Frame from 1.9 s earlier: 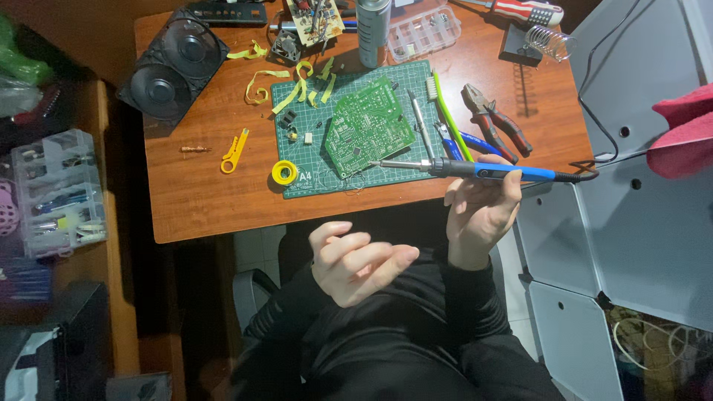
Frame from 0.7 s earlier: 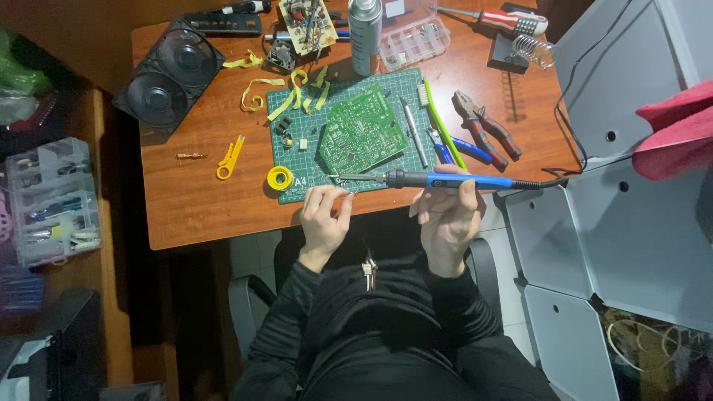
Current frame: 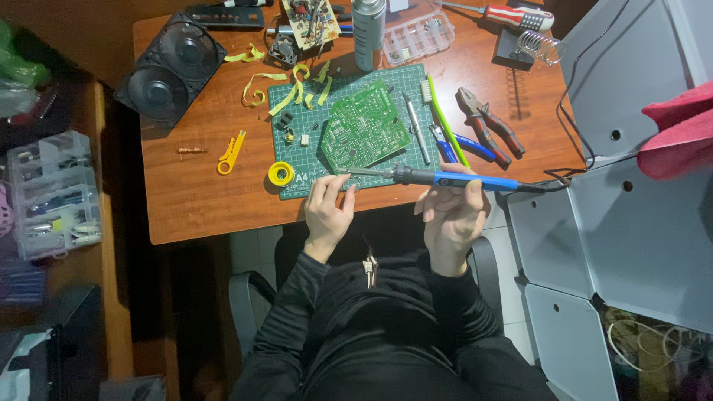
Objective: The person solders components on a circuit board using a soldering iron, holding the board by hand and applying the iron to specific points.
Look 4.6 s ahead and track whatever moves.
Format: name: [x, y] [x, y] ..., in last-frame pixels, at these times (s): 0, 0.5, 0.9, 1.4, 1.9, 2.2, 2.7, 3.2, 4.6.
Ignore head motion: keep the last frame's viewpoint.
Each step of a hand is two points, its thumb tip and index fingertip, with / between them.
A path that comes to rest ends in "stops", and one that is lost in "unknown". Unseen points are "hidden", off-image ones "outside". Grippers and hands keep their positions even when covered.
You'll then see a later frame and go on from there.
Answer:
blue soldering iron: [441, 178] [471, 175] [479, 173] [474, 176] [465, 172] [459, 171] [440, 166] [428, 146] [429, 142]
left hand: [352, 185]/[349, 177] [356, 188]/[354, 182] [355, 187]/[353, 183] [353, 185]/[351, 180] [355, 185]/[354, 181] [356, 185]/[354, 180] [348, 173]/[336, 156] [344, 163]/[315, 138] [327, 182]/[331, 177]
right hand: [472, 187]/[442, 168] [503, 186]/[478, 164] [506, 182]/[480, 161] [501, 186]/[475, 165] [492, 180]/[468, 161] [458, 175]/[462, 162] [446, 158]/[447, 157] [413, 147]/[417, 130] [415, 142]/[417, 128]

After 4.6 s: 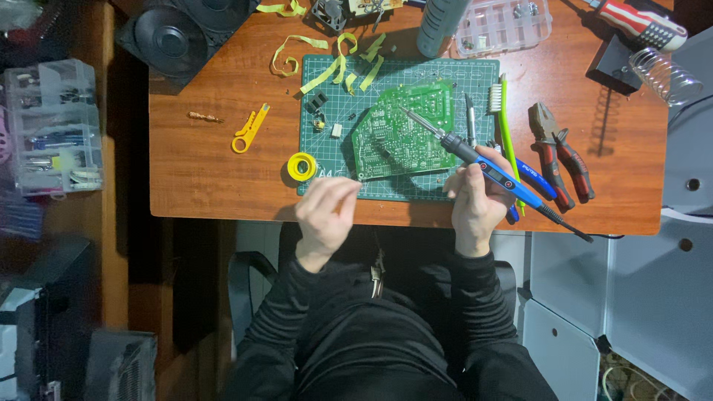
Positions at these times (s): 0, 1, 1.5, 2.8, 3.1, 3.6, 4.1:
blue soldering iron: [488, 168] [486, 170] [496, 169] [481, 183] [478, 184] [478, 179] [482, 175]
left hand: [356, 188]/[363, 186] [311, 114]/[312, 108] [372, 172]/[346, 155] [386, 172]/[365, 171] stops
right hand: [471, 165]/[477, 147] [470, 166]/[477, 149] [502, 171]/[492, 154] [454, 162]/[463, 156] [447, 167]/[456, 165] [448, 159]/[453, 157] [453, 156]/[456, 153]

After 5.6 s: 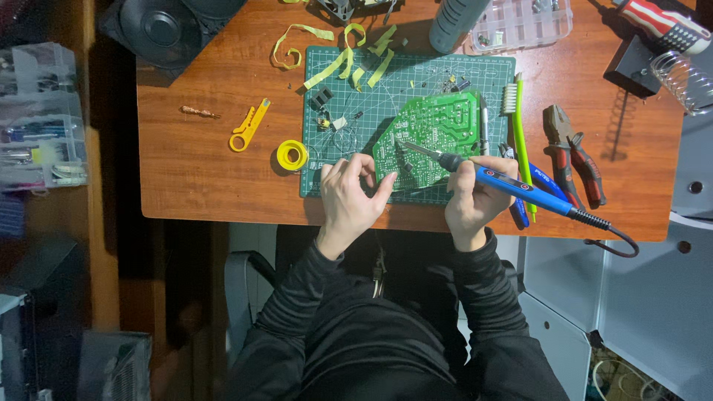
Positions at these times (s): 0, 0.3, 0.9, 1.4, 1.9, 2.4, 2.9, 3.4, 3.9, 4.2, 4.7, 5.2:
left hand: [393, 177]/[373, 176] [395, 176]/[373, 175] [394, 177]/[374, 176] [393, 176]/[373, 175] [393, 176]/[373, 177] [393, 177]/[373, 176] [393, 177]/[373, 175] [397, 172]/[373, 138] stops

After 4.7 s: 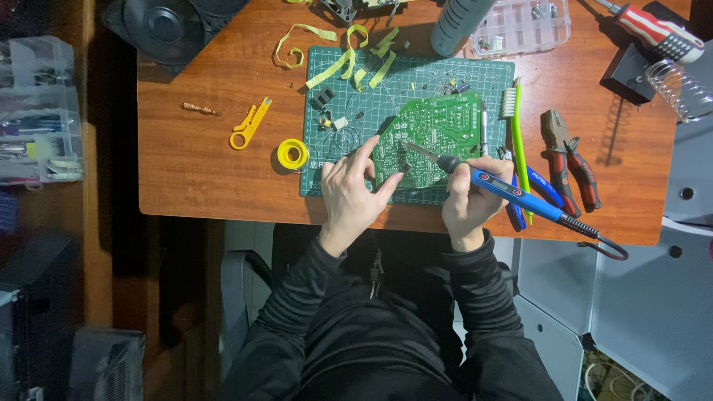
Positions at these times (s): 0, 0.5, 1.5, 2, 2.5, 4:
right hand: [465, 162]/[466, 162] [463, 165]/[470, 164] [467, 157]/[472, 159] [468, 154]/[472, 158] [487, 164]/[487, 161] [488, 168]/[488, 167]

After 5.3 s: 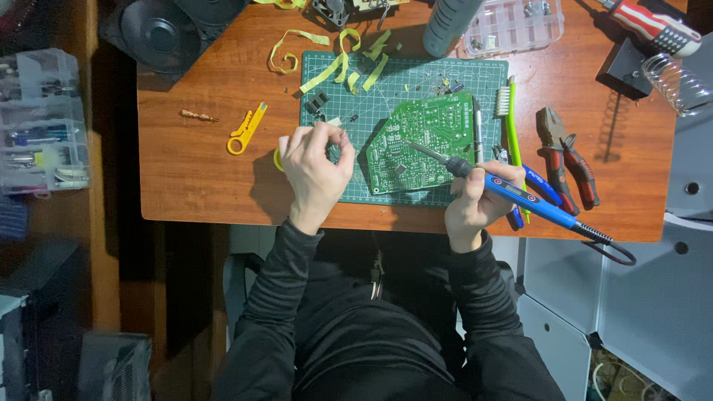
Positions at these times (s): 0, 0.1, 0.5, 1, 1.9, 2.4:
blue soldering iron: [504, 188] [505, 189] [517, 194] [517, 194] [509, 181] [496, 184]
thin coiled solder wire: [340, 139] [339, 139] [332, 159] [341, 176] [336, 163] [340, 169]
left hand: [344, 137]/[342, 146] [329, 138]/[331, 147] [324, 157]/[330, 133] [349, 170]/[335, 121] [357, 148]/[358, 141] [353, 158]/[355, 153]
right hand: [485, 168]/[482, 164] [482, 168]/[480, 166] [507, 177]/[504, 168] [505, 177]/[502, 168] [505, 174]/[493, 154] [534, 222]/[480, 169]

